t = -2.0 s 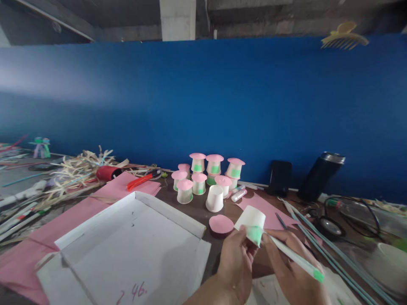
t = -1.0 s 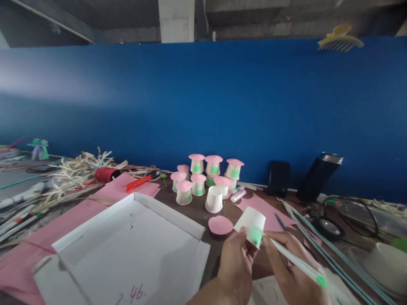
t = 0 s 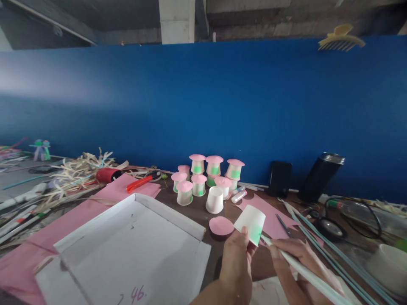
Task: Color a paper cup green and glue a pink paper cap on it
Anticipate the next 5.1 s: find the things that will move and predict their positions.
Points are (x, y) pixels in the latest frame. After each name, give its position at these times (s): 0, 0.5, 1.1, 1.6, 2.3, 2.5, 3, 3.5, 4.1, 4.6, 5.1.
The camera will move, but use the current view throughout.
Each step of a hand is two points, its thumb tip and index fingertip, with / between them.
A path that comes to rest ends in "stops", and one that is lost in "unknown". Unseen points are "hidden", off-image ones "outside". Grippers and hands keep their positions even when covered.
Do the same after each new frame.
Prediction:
white marker with green end: (304, 272) (301, 262) (295, 260) (293, 259) (303, 263) (298, 260) (292, 257) (292, 257) (294, 258) (292, 258) (297, 263)
right hand: (274, 252)/(272, 245) (274, 244)/(272, 237) (270, 246)/(266, 238) (268, 246)/(265, 238) (276, 243)/(273, 236) (272, 243)/(270, 236) (270, 243)/(266, 237) stops

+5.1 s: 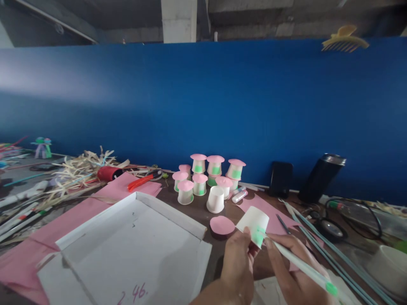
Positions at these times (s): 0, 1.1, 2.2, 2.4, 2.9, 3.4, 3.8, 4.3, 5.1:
white marker with green end: (299, 263) (298, 261) (291, 261) (291, 262) (289, 262) (286, 262) (286, 263) (286, 261) (291, 259)
right hand: (272, 245)/(269, 238) (269, 243)/(267, 238) (266, 246)/(264, 240) (266, 247)/(264, 241) (265, 249)/(262, 243) (263, 249)/(261, 245) (261, 250)/(260, 247) (263, 249)/(260, 245) (266, 246)/(263, 242)

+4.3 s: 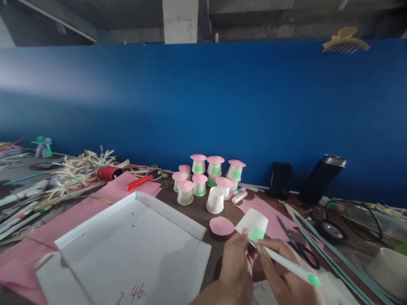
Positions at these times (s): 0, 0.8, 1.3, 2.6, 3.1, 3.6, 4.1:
white marker with green end: (286, 263) (290, 260) (292, 259) (293, 261) (293, 258) (298, 260) (304, 259)
left hand: (249, 227)/(252, 235) (247, 229)/(255, 230) (247, 228)/(256, 231) (246, 229)/(255, 230) (246, 229)/(254, 230) (246, 228)/(251, 227) (247, 230)/(251, 225)
right hand: (262, 251)/(259, 246) (265, 247)/(263, 243) (265, 247)/(263, 243) (265, 246)/(264, 243) (265, 245)/(264, 242) (269, 245)/(267, 241) (275, 243)/(272, 238)

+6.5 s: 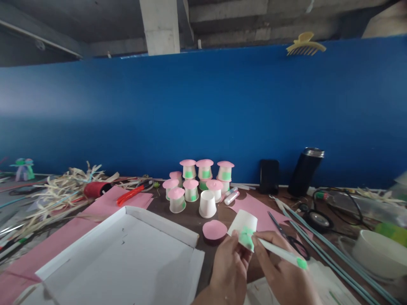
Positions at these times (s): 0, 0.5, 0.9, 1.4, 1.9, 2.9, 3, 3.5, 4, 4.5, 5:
white paper cup with green patch: (244, 229) (242, 226) (243, 224) (237, 219) (238, 217) (244, 220) (245, 221) (246, 222) (245, 222) stops
white marker with green end: (279, 252) (288, 260) (309, 255) (303, 253) (292, 256) (288, 252) (287, 251) (286, 249) (282, 246) (285, 244) (281, 242)
left hand: (235, 230)/(240, 228) (232, 228)/(237, 226) (230, 225)/(231, 224) (231, 224)/(230, 225) (231, 227)/(233, 227) (238, 231)/(242, 232) (238, 231)/(242, 232) (239, 231)/(244, 232) (239, 231)/(245, 232) (241, 232)/(246, 231) (243, 232)/(248, 233)
right hand: (256, 243)/(254, 239) (260, 244)/(257, 240) (278, 236)/(276, 231) (277, 237)/(273, 234) (270, 241)/(266, 239) (270, 241)/(262, 236) (269, 241)/(262, 237) (269, 240)/(261, 235) (265, 239)/(259, 234) (267, 238)/(261, 232) (263, 238)/(257, 235)

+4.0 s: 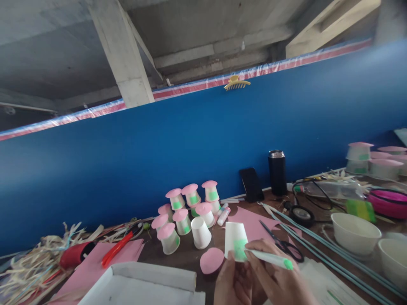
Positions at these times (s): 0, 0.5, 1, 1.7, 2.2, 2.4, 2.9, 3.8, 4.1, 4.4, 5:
white marker with green end: (267, 257) (269, 253) (266, 253) (268, 250) (269, 252) (277, 252) (273, 255) (274, 253) (274, 253) (269, 253) (267, 257)

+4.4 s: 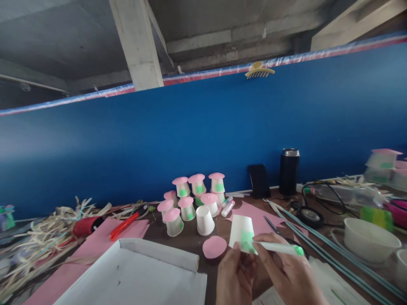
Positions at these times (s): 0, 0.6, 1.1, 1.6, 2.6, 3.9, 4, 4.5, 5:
white marker with green end: (277, 247) (276, 251) (275, 248) (282, 247) (276, 247) (277, 248) (277, 247) (274, 247) (287, 247)

